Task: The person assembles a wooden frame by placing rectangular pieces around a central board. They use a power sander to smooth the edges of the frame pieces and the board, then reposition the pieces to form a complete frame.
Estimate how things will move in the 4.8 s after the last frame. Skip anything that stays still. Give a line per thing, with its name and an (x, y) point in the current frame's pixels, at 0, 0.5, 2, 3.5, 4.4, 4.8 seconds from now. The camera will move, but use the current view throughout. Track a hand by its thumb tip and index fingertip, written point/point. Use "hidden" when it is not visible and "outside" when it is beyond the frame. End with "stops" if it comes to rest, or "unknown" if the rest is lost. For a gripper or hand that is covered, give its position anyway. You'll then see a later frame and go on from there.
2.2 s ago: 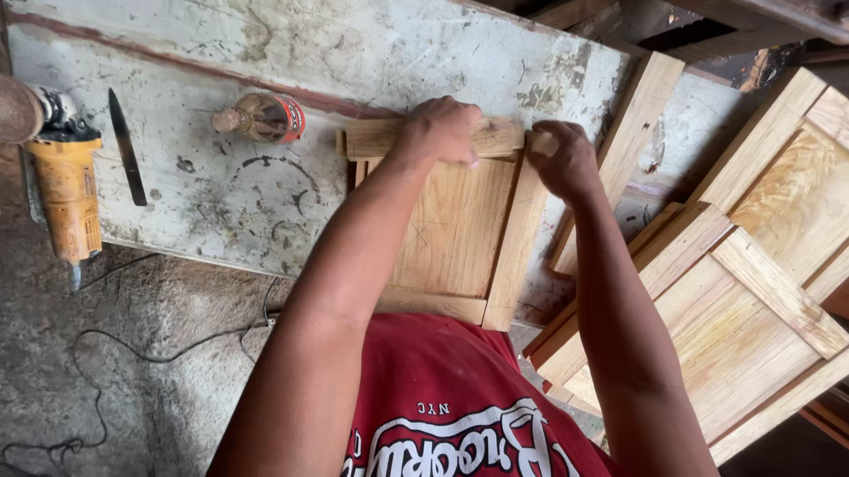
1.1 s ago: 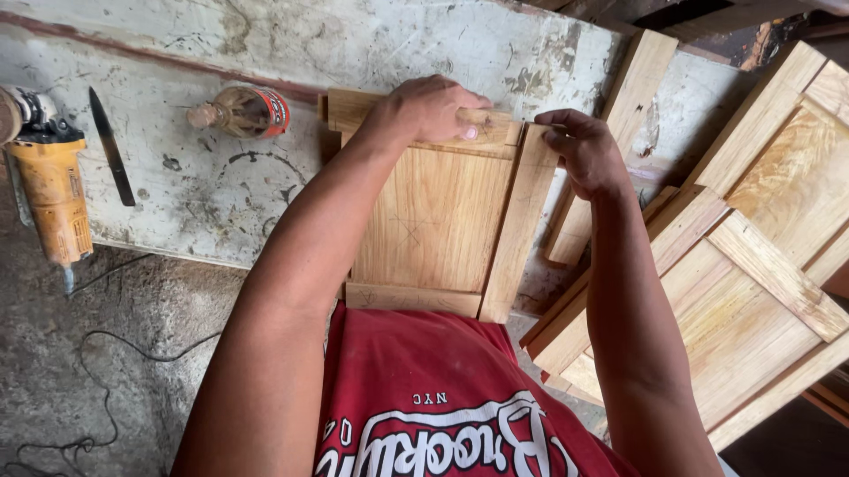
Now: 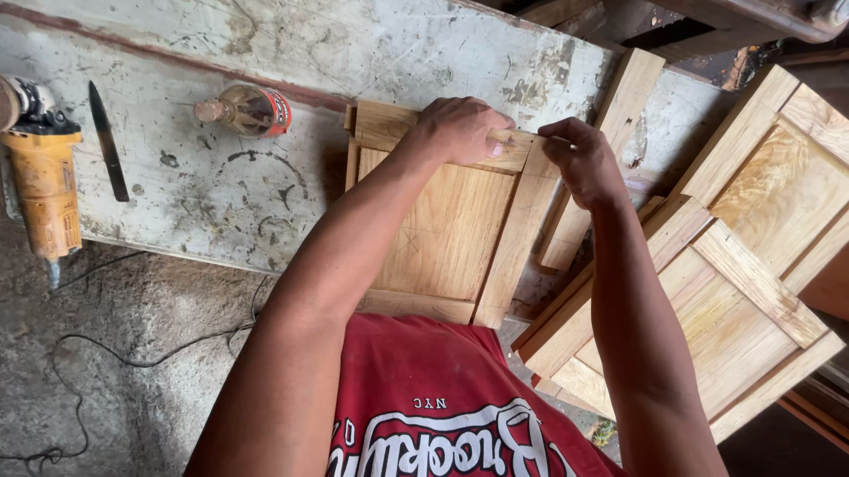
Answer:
square wooden center panel: (438, 228) (439, 222) (420, 264) (401, 293) (279, 319) (279, 319)
short wooden rail with tenons: (418, 133) (455, 130) (447, 166) (439, 196) (354, 196) (354, 196)
short wooden rail with tenons: (414, 307) (421, 308) (401, 335) (391, 344) (346, 323) (346, 323)
long plain wooden stile: (515, 233) (531, 232) (506, 280) (494, 314) (455, 280) (455, 280)
long wooden stile with dark knot: (610, 148) (610, 148) (610, 148) (613, 151) (603, 149) (449, 136)
bottle with orange-red label: (248, 111) (248, 111) (248, 111) (248, 111) (47, 31) (63, 55)
left hand: (497, 154)/(508, 133) (387, 128)/(360, 88) (358, 313)/(347, 265) (367, 294)/(350, 259) (94, 32)/(45, 8) (287, 163)/(238, 104)
right hand: (544, 149)/(538, 137) (555, 159)/(572, 144) (511, 274)/(543, 253) (532, 267)/(554, 260) (550, 242)/(572, 215) (378, 266)/(410, 236)

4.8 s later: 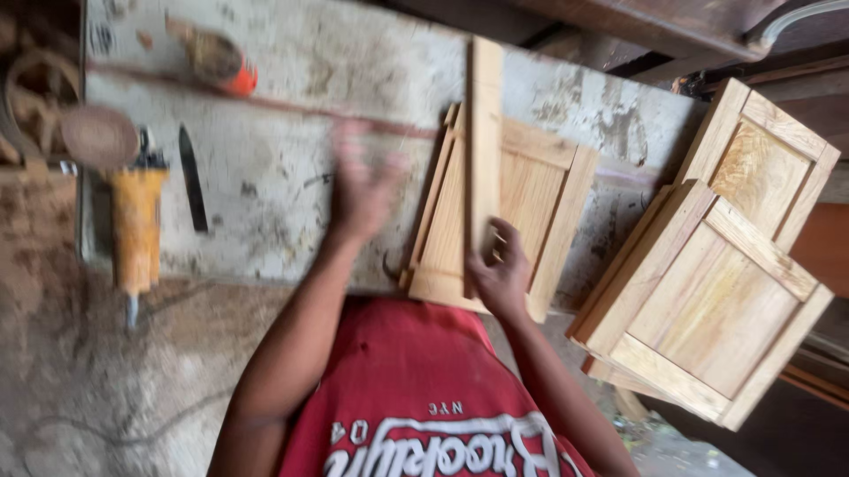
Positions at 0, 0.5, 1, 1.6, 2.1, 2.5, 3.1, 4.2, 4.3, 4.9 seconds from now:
square wooden center panel: (511, 208) (459, 265) (490, 230) (489, 219) (504, 236) (509, 231) (500, 245) (497, 225) stops
short wooden rail with tenons: (520, 139) (504, 178) (520, 156) (524, 147) (523, 161) (529, 150) (515, 168) (516, 147) (510, 138) (513, 144)
short wooden rail with tenons: (454, 291) (456, 335) (459, 314) (469, 304) (480, 320) (484, 313) (474, 326) (471, 306) (468, 299) (475, 308)
long plain wooden stile: (561, 233) (547, 285) (550, 266) (568, 224) (570, 248) (576, 240) (563, 256) (564, 239) (559, 228) (565, 234)
long wooden stile with dark knot: (484, 159) (371, 221) (400, 209) (417, 189) (423, 205) (426, 203) (421, 222) (423, 197) (421, 189) (425, 203)
left hand: (395, 162)/(349, 121) (363, 212)/(367, 184) (375, 208)/(379, 187) (391, 216)/(389, 182) (405, 280)/(375, 230) (406, 253)/(381, 215) (432, 186)/(404, 146) (423, 229)/(386, 175) stops
right hand: (471, 249)/(494, 221) (467, 176)/(475, 129) (455, 155)/(461, 129) (451, 152)/(454, 131) (424, 325)/(427, 293) (444, 307)/(451, 276) (551, 251)/(571, 240) (551, 236)/(571, 227) (552, 237)/(568, 233) (443, 316)/(444, 268)

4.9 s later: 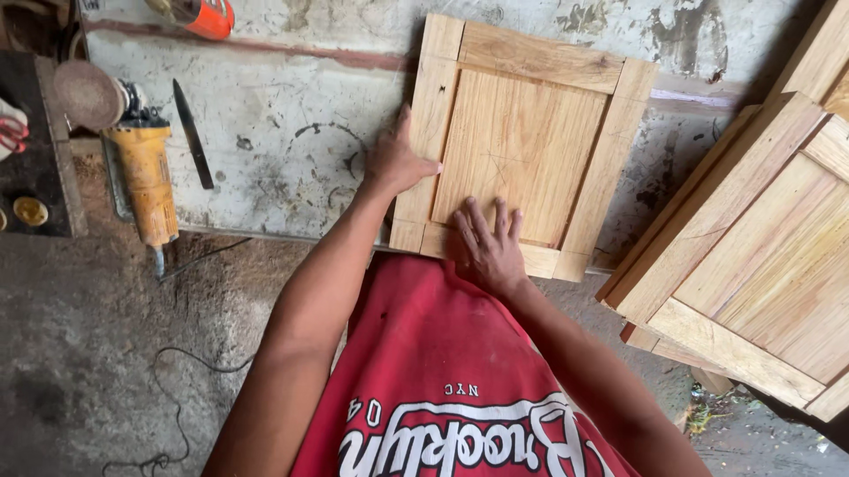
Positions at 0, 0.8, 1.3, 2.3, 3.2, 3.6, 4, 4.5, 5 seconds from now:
square wooden center panel: (517, 156) (515, 156) (510, 158) (497, 167) (514, 169) (514, 169) (514, 169) (507, 115) (514, 115)
short wooden rail with tenons: (540, 57) (541, 59) (538, 57) (528, 68) (544, 82) (529, 58) (550, 52) outside outside
short wooden rail with tenons: (491, 253) (489, 252) (487, 250) (467, 253) (487, 263) (489, 263) (496, 262) (464, 229) (464, 229)
long plain wooden stile: (605, 170) (603, 174) (599, 181) (581, 184) (607, 190) (607, 190) (607, 190) (607, 190) (595, 179)
long wooden stile with dark knot: (427, 133) (428, 125) (424, 115) outside (814, 217) stops
left hand: (439, 169)/(402, 103) (440, 170)/(402, 113) (444, 177)/(402, 113) (337, 72)/(300, 40) (407, 238)/(409, 233) (422, 257)/(412, 246) (431, 222)/(421, 219) (413, 172)/(410, 169) (446, 151)/(410, 144)
right hand: (460, 260)/(460, 209) (457, 256)/(458, 212) (582, 99)/(639, 84) (579, 118)/(639, 97) (818, 267)/outside (537, 102)/(535, 32) (550, 78)/(561, 26) (589, 22)/outside (617, 107)/(657, 46)

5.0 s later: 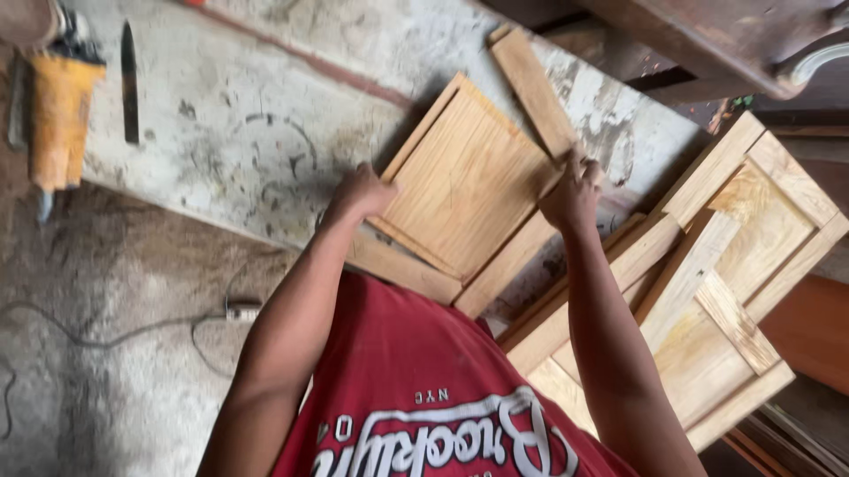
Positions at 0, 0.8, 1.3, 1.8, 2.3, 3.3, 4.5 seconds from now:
square wooden center panel: (464, 179) (373, 159) (326, 131) (287, 127) (287, 127) (259, 74) (15, 198)
short wooden rail with tenons: (403, 269) (373, 279) (377, 275) (412, 266) (369, 225) stops
long plain wooden stile: (520, 248) (498, 173) stops
yellow angle grinder sander: (60, 103) (60, 103) (60, 103) (60, 103) (45, 72) (443, 319) (24, 146)
left hand: (399, 194)/(367, 179) (289, 136)/(292, 135) (243, 129)/(251, 131) (189, 155)/(193, 156) (86, 124)/(78, 99) (202, 121)/(203, 118) (49, 303)/outside
right hand: (545, 193)/(579, 155) (398, 323)/(388, 284) (413, 296)/(399, 269) (435, 288)/(443, 254) (177, 242)/(186, 211) (410, 353)/(433, 311) outside/(56, 146)

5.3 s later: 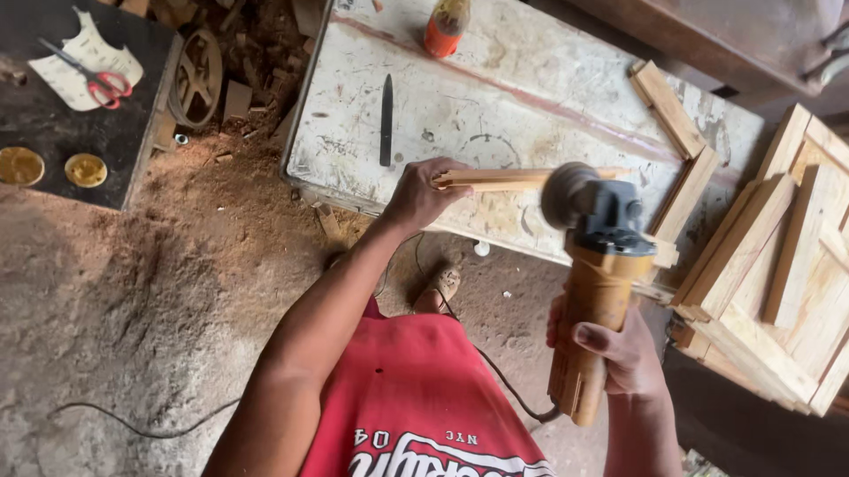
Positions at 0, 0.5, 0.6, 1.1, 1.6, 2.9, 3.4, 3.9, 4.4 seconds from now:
square wooden center panel: (524, 178) (537, 188) (538, 190) (555, 185) (514, 186) (545, 180) (531, 187) (537, 179) (521, 180)
yellow angle grinder sander: (601, 285) (517, 284) (512, 285) (537, 282) (572, 280) (515, 273) (672, 270) (520, 275) (592, 262)
right hand: (579, 333)/(568, 287) (501, 337)/(498, 298) (498, 335)/(493, 297) (518, 324)/(514, 287) (563, 313)/(552, 285) (512, 319)/(505, 278) (654, 292)/(641, 267) (515, 324)/(503, 285) (586, 292)/(575, 271)

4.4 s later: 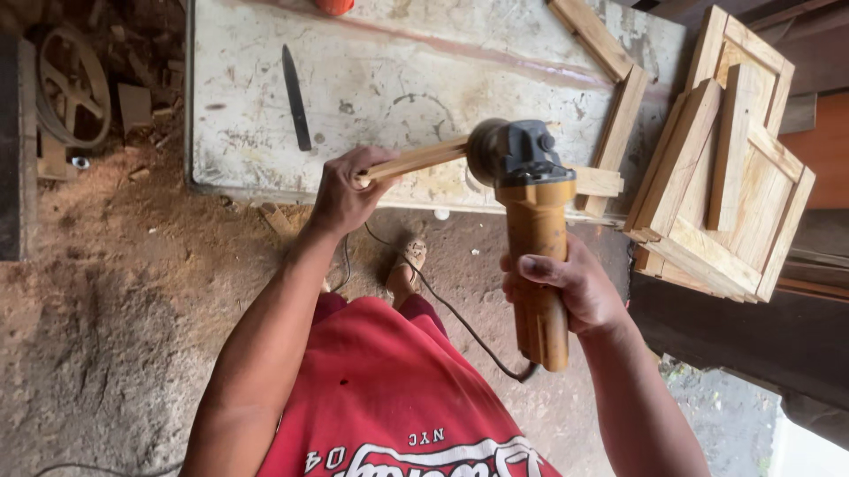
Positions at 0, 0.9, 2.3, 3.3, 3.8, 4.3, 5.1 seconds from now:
square wooden center panel: (451, 151) (449, 147) (426, 159) (426, 159) (426, 159) (426, 159) (438, 145)
short wooden rail with tenons: (588, 180) (588, 180) (588, 180) (588, 180) (588, 180) (588, 180) (526, 226)
yellow angle grinder sander: (535, 225) (608, 210) (445, 192) (246, 117) (238, 117) (161, 110) (161, 110)
left hand: (401, 173)/(395, 160) (401, 169)/(396, 154) (420, 331)/(390, 273) (263, 166)/(218, 149) (277, 170)/(231, 166) (360, 189)/(344, 134) (402, 125)/(373, 111)
right hand: (527, 262)/(517, 240) (613, 236)/(593, 215) (424, 264)/(404, 217) (431, 332)/(442, 315) (438, 320)/(442, 305) (571, 270)/(575, 255) (529, 242)/(529, 222)

